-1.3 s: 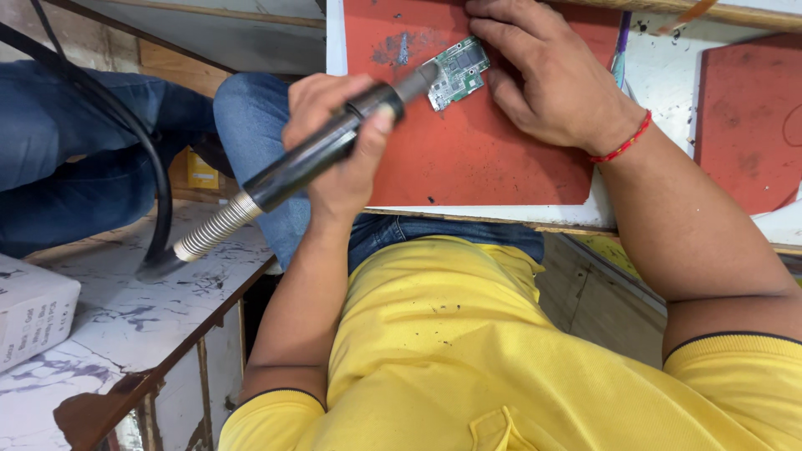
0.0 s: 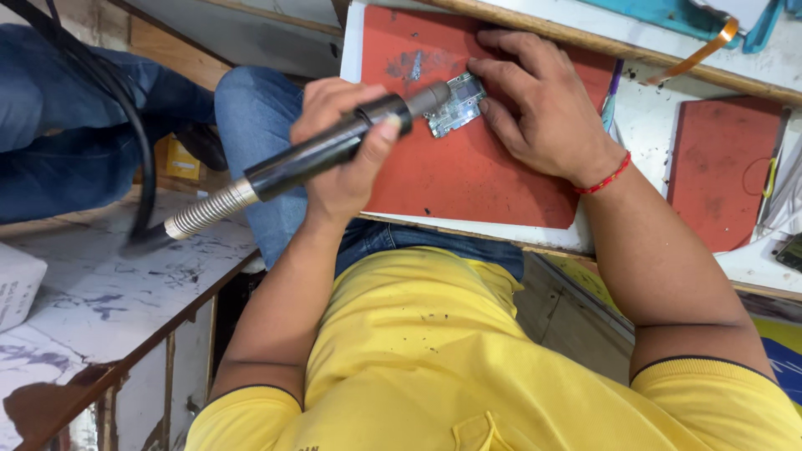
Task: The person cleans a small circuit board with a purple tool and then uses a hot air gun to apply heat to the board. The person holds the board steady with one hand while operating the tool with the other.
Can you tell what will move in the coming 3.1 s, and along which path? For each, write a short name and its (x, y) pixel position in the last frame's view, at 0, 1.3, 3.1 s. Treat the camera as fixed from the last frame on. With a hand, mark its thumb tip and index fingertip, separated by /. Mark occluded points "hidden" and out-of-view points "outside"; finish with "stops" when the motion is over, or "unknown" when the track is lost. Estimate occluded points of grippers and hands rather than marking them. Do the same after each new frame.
black hot air gun: (320, 150) (335, 162) hidden
left hand: (399, 123)/(382, 96) (416, 136)/(399, 111) unknown
right hand: (482, 105)/(471, 62) (496, 117)/(482, 75) (492, 139)/(533, 52)

